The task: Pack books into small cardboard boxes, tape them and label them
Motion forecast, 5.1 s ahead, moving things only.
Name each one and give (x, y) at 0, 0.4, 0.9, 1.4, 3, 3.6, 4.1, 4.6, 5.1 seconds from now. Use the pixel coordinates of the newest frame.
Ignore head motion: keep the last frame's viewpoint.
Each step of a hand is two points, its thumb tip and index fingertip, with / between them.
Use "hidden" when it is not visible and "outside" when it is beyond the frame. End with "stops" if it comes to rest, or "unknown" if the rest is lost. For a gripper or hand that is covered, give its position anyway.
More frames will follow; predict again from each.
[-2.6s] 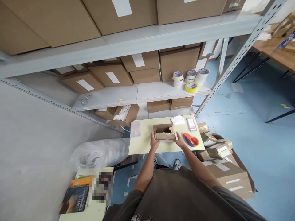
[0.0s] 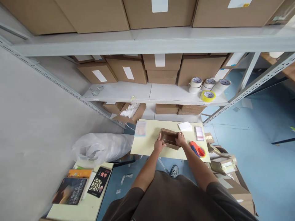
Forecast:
plastic-wrapped book: (141, 128) (141, 128) (143, 130) (142, 129) (169, 134) (167, 135) (167, 135) (167, 135) hidden
left hand: (166, 145)/(165, 144) (157, 142)/(155, 134) (137, 135)/(138, 132) (136, 134)/(136, 131) (174, 142)/(172, 141) (167, 141)/(161, 131) (165, 143)/(162, 135) (160, 137)/(157, 126) (161, 139)/(160, 132)
right hand: (177, 139)/(177, 133) (162, 132)/(166, 125) (144, 137)/(145, 132) unknown

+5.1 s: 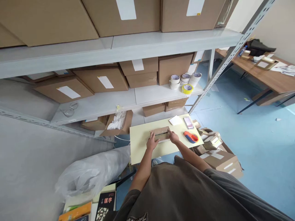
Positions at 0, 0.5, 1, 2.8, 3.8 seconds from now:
orange and blue tape dispenser: (191, 137) (190, 134) (188, 136) (166, 132) (164, 131)
left hand: (159, 139)/(155, 133) (156, 138)/(153, 131) (157, 137)/(152, 130) (157, 130)/(158, 130) (155, 130)/(156, 132)
right hand: (170, 136)/(168, 129) (188, 133)/(189, 127) (188, 139)/(188, 137) (166, 135)/(166, 132) (163, 133)/(166, 131)

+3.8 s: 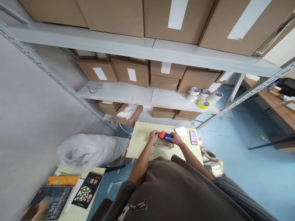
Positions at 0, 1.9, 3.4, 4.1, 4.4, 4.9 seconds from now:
small cardboard box: (163, 142) (163, 140) (150, 138) (165, 139) (160, 137) (154, 139)
orange and blue tape dispenser: (166, 136) (172, 137) (155, 134) (191, 146) (177, 141) (158, 137)
left hand: (159, 132)/(160, 134) (153, 134)/(153, 134) (146, 131)/(146, 130) (164, 134)/(161, 134) (156, 131)/(153, 131) (148, 135)/(146, 134)
right hand: (166, 137)/(169, 137) (170, 138)/(175, 139) (154, 134)/(159, 135) (188, 145)/(193, 146) (175, 140)/(179, 142) (156, 138)/(161, 137)

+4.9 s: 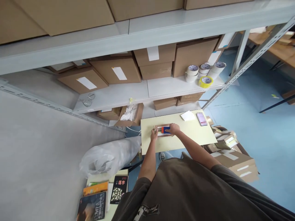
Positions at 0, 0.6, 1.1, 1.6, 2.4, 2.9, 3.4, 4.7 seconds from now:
small cardboard box: (164, 131) (180, 131) (167, 128) (164, 131) (164, 129) (165, 129) (170, 123) (170, 124)
orange and blue tape dispenser: (167, 130) (206, 134) (178, 126) (172, 127) (183, 129) (193, 132) stops
left hand: (157, 129)/(155, 128) (173, 129)/(171, 128) (159, 126)/(157, 126) (160, 124)/(160, 127) stops
right hand: (166, 131)/(170, 128) (205, 134)/(210, 135) (178, 126)/(182, 127) (171, 128)/(176, 127) (181, 130)/(183, 130) (174, 131)/(174, 128) (175, 133)/(175, 127) (187, 121)/(184, 116)

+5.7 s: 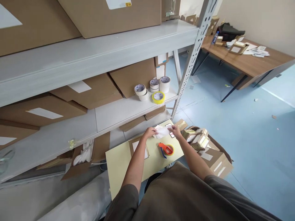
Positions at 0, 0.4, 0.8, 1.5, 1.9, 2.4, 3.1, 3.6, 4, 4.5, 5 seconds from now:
white shipping label: (161, 131) (164, 131) (140, 153) (110, 163) (119, 160) (132, 161) (131, 160) (78, 179) (45, 208) (86, 174) (130, 154)
white label backing paper: hidden hidden hidden hidden hidden hidden (137, 154) (105, 158) (71, 169) hidden hidden
left hand: (159, 134)/(157, 133) (159, 136)/(159, 131) (136, 151)/(139, 151) (115, 166)/(120, 160) (126, 161)/(127, 156) (136, 158)/(138, 156) (123, 161)/(126, 158) (73, 187)/(81, 182) (46, 216)/(57, 209) (96, 176)/(95, 175) (129, 160)/(127, 158)
right hand: (168, 128)/(170, 129) (170, 130)/(170, 129) (143, 146)/(143, 145) (120, 171)/(123, 168) (129, 167)/(131, 167) (139, 163)/(141, 161) (140, 159)/(145, 158) (107, 164)/(111, 159) (70, 172)/(78, 165) (90, 175)/(97, 175) (135, 157)/(138, 158)

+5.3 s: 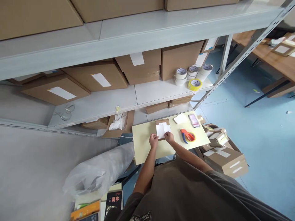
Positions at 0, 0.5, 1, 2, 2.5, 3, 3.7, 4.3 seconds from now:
small cardboard box: (163, 128) (163, 128) (163, 128) (164, 129) (151, 131) (171, 121) (245, 142) (250, 142)
left hand: (159, 136)/(156, 136) (158, 137)/(158, 137) (158, 138)/(158, 137) (163, 135)/(159, 128) (154, 136)/(150, 132) unknown
right hand: (163, 134)/(165, 136) (166, 136)/(165, 137) (164, 136)/(165, 136) (171, 138)/(169, 132) (157, 137)/(156, 136) (175, 132)/(176, 129) (243, 153)/(243, 149) (255, 151)/(258, 148)

